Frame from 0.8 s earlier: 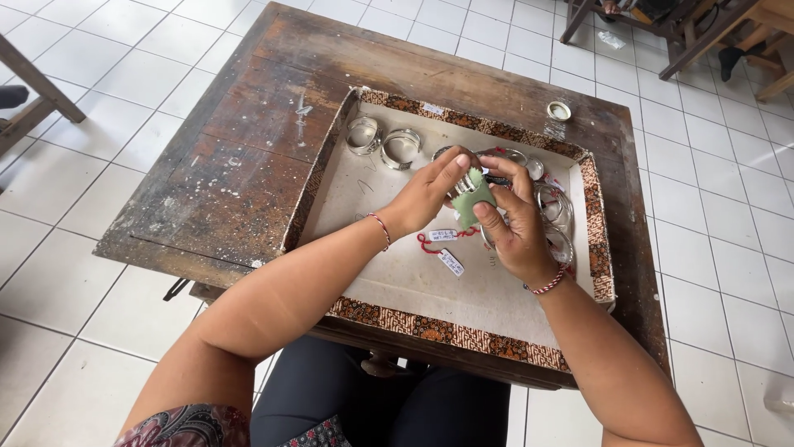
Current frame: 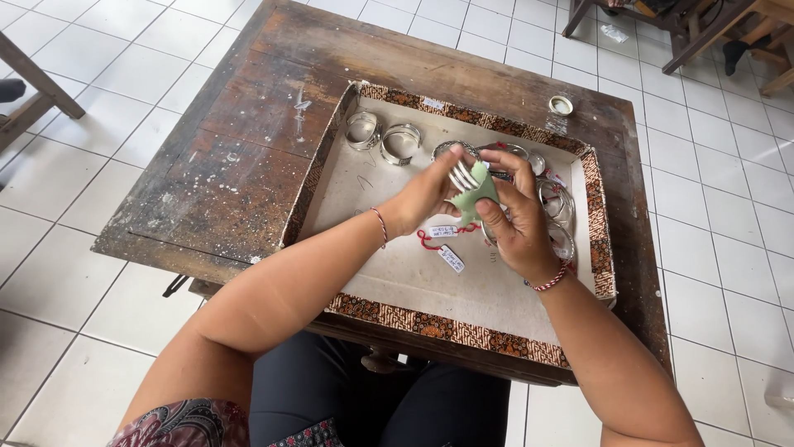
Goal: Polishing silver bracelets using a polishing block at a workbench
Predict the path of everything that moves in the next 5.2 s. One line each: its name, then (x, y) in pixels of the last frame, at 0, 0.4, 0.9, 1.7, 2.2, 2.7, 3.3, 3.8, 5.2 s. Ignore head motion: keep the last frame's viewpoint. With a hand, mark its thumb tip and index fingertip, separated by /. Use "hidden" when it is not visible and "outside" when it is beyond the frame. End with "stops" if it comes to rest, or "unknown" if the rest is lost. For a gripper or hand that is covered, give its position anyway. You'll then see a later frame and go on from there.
left hand: (458, 146)/(477, 167) (469, 159)/(477, 157) (457, 149)/(475, 169) (446, 157)/(479, 194) (481, 157)/(480, 161) (482, 167)/(484, 163) (467, 154)/(477, 162) (446, 130)/(454, 135) (459, 147)/(479, 162)
right hand: (478, 201)/(467, 192) (477, 200)/(467, 202) (479, 200)/(470, 201) (482, 205)/(469, 203) (477, 204)/(471, 206) (479, 202)/(468, 201) (481, 199)/(475, 200) (490, 201)/(478, 207) (489, 198)/(476, 199)

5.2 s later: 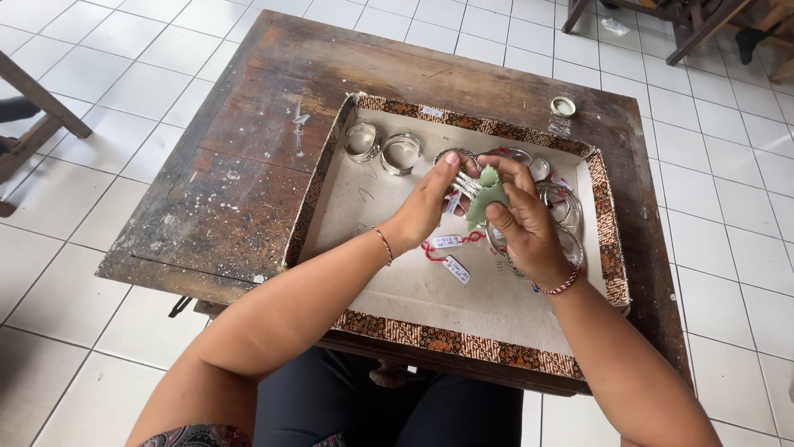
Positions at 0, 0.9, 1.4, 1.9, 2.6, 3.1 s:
left hand: (456, 155)/(478, 169) (472, 170)/(469, 166) (474, 163)/(483, 165) (463, 159)/(482, 180) (460, 160)/(475, 177) (470, 173)/(468, 179)

